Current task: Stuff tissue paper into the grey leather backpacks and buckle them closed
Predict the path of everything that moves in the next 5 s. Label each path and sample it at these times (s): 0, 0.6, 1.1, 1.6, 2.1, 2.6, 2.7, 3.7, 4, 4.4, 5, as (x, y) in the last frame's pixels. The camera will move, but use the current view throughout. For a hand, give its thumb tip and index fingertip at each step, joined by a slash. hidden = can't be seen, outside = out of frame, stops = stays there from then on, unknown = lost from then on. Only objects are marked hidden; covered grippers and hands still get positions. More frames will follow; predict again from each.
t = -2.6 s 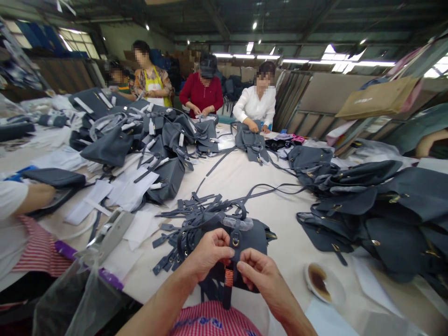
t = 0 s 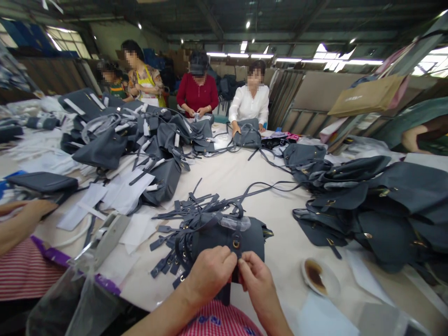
grey leather backpack with wrapped handle: (234, 245) (233, 242) (234, 244) (231, 238) (231, 229) (232, 229) (233, 229) (231, 234) stops
grey leather tag with gold emblem: (236, 247) (237, 256) (223, 271) (225, 266) (224, 250) (233, 255) (234, 255) (223, 269) (226, 271) (229, 270) (240, 262)
white tissue paper sheet: (325, 317) (325, 317) (325, 317) (325, 317) (325, 317) (330, 325) (331, 324) (230, 264) (231, 264) (230, 267) (248, 261)
left hand: (233, 261)/(234, 270) (230, 246)/(233, 253) (237, 236)/(235, 241) (237, 238)/(233, 243) (235, 243)/(232, 249) (236, 244)/(232, 246) (236, 245)/(231, 247) (226, 259)/(220, 254) (222, 254)/(215, 242) (237, 248)/(234, 248) (246, 236)/(239, 236)
right hand: (236, 257)/(240, 269) (237, 263)/(241, 273) (226, 290)/(229, 292) (225, 287)/(227, 288) (253, 294)/(247, 280) (293, 328)/(295, 329) (291, 323)/(293, 324) (238, 257)/(227, 251) (228, 262)/(229, 244) (233, 266)/(233, 254) (243, 272)/(239, 262)

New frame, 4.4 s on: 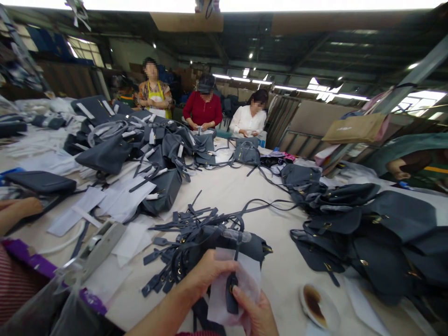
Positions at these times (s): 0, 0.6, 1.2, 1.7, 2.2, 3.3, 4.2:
grey leather tag with gold emblem: (232, 291) (242, 283) (244, 288) (247, 293) hidden hidden hidden
white tissue paper sheet: (237, 287) (253, 282) (240, 285) (252, 285) (240, 287) (218, 266) (222, 265)
left hand: (241, 267)/(237, 268) (250, 255)/(242, 255) (240, 264)/(240, 255) (236, 246)/(243, 254) (241, 244)/(245, 247) (225, 274)/(225, 265) (209, 285)/(224, 276)
right hand: (235, 287)/(234, 274) (244, 294)/(239, 284) (245, 301)/(248, 276) unknown

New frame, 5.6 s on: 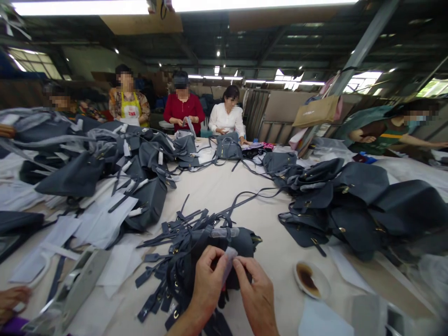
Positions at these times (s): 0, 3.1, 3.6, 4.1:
white tissue paper sheet: (226, 265) (221, 259) (218, 263) (214, 281)
left hand: (229, 255)/(227, 264) (225, 249)/(227, 256) (220, 256)/(221, 246) (220, 255)/(221, 260)
right hand: (234, 261)/(232, 264) (263, 286)/(271, 301) (224, 251)/(234, 260) (220, 257)/(224, 265)

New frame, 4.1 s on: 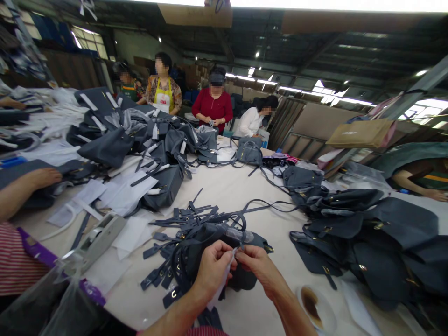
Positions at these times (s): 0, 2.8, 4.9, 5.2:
grey leather backpack with gold buckle: (336, 230) (336, 217) (212, 247) (209, 260)
right hand: (235, 252)/(235, 261) (340, 208)/(337, 210) (221, 240)/(219, 239) (222, 254)/(220, 250)

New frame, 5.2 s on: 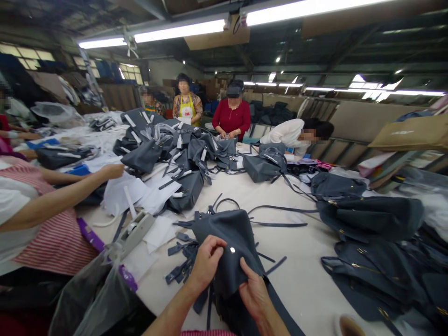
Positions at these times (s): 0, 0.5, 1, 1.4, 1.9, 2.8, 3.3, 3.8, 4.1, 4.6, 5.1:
grey leather backpack with gold buckle: (227, 254) (229, 256) (227, 250) (228, 261) (227, 259) (229, 259) (229, 257) (243, 240) (249, 243) (239, 253) (241, 252)
left hand: (218, 249)/(223, 247) (227, 259)/(224, 260) (224, 261)/(224, 266) (224, 265)/(225, 272) (196, 276)/(195, 283) (229, 267)/(227, 270) (188, 241)/(193, 238) (245, 298)/(247, 283) (245, 286)/(238, 296) (230, 289)/(225, 310) (218, 298)/(216, 301)
right hand: (241, 256)/(239, 253) (239, 264)/(236, 257) (238, 270)/(240, 251) (237, 270)/(236, 261) (237, 265)/(237, 260) (237, 268)/(236, 261) (244, 262)/(239, 255) (263, 229)/(251, 222) (276, 237)/(267, 228) (226, 279)/(226, 295) (221, 277)/(223, 284)

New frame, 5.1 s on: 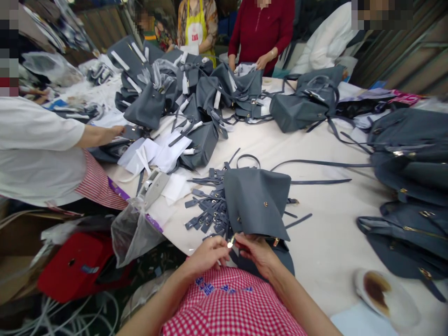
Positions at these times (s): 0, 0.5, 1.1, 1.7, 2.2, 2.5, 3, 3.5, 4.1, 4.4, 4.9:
grey leather backpack with gold buckle: (258, 211) (258, 214) (259, 212) (257, 216) (256, 220) (258, 217) (255, 211) (256, 222) (256, 229) stops
left hand: (231, 251)/(229, 252) (230, 240)/(228, 249) (237, 243)/(230, 248) (221, 248)/(223, 245) (236, 261)/(243, 264) (256, 324)/(277, 267) (253, 250)/(259, 251) (235, 240)/(244, 244) (262, 256)/(248, 258) (257, 258)/(247, 263) (262, 249)/(245, 257)
right hand: (235, 235)/(237, 239) (231, 237)/(233, 242) (231, 235)/(236, 244) (292, 256)/(290, 261) (291, 277)/(292, 266) (296, 258)/(296, 250) (302, 255)/(298, 250) (285, 249)/(277, 254) (281, 263)/(267, 256) (279, 268)/(266, 260) (277, 269)/(263, 259)

